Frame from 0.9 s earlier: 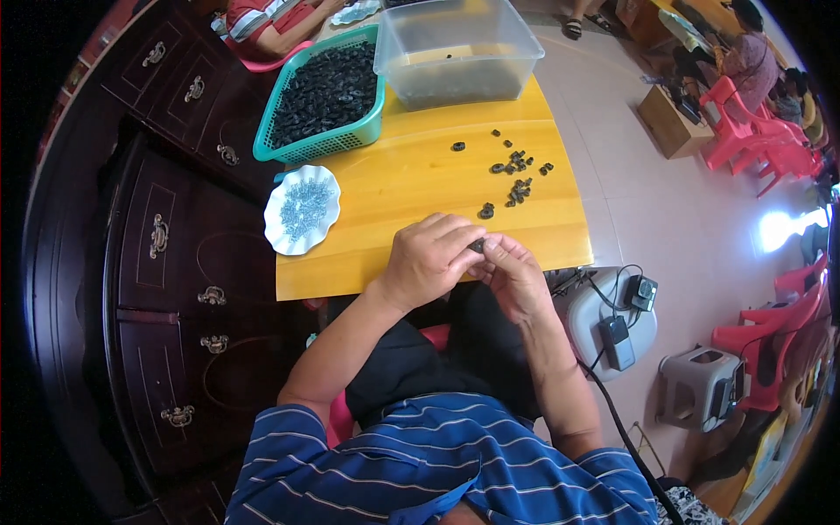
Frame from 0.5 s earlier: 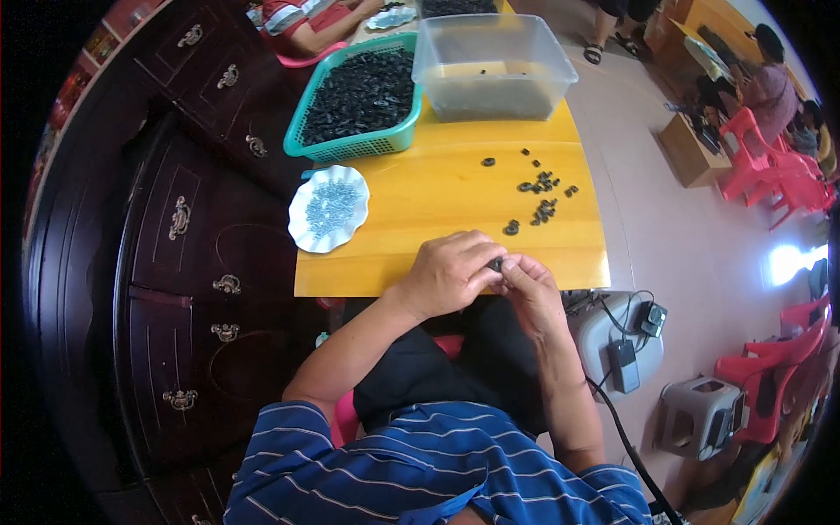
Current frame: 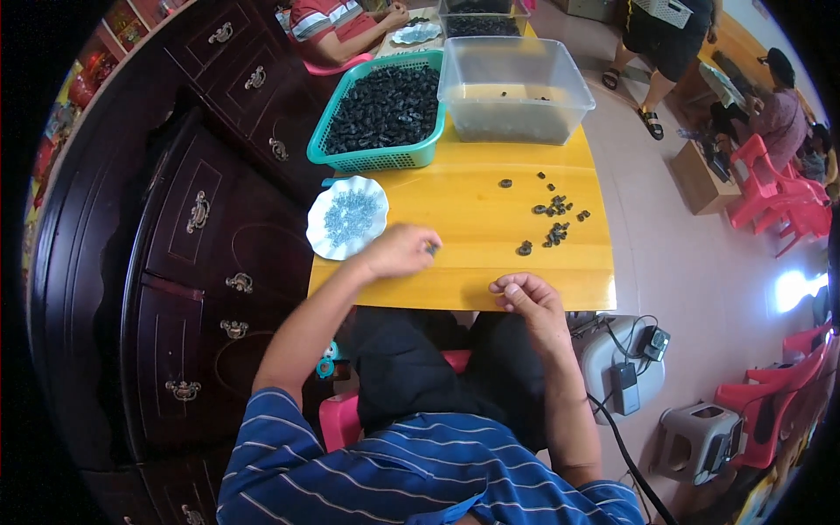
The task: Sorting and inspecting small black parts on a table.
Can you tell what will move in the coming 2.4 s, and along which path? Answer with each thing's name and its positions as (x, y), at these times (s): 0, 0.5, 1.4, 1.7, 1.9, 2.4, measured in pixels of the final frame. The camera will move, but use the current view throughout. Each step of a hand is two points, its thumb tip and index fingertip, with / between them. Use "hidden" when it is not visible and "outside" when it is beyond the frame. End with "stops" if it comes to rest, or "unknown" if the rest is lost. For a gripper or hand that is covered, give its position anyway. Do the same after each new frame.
left hand: (427, 257)/(438, 245) (402, 189)/(404, 173) (363, 235)/(362, 227) (362, 233)/(362, 232) (361, 230)/(361, 231) (371, 210)/(367, 210)

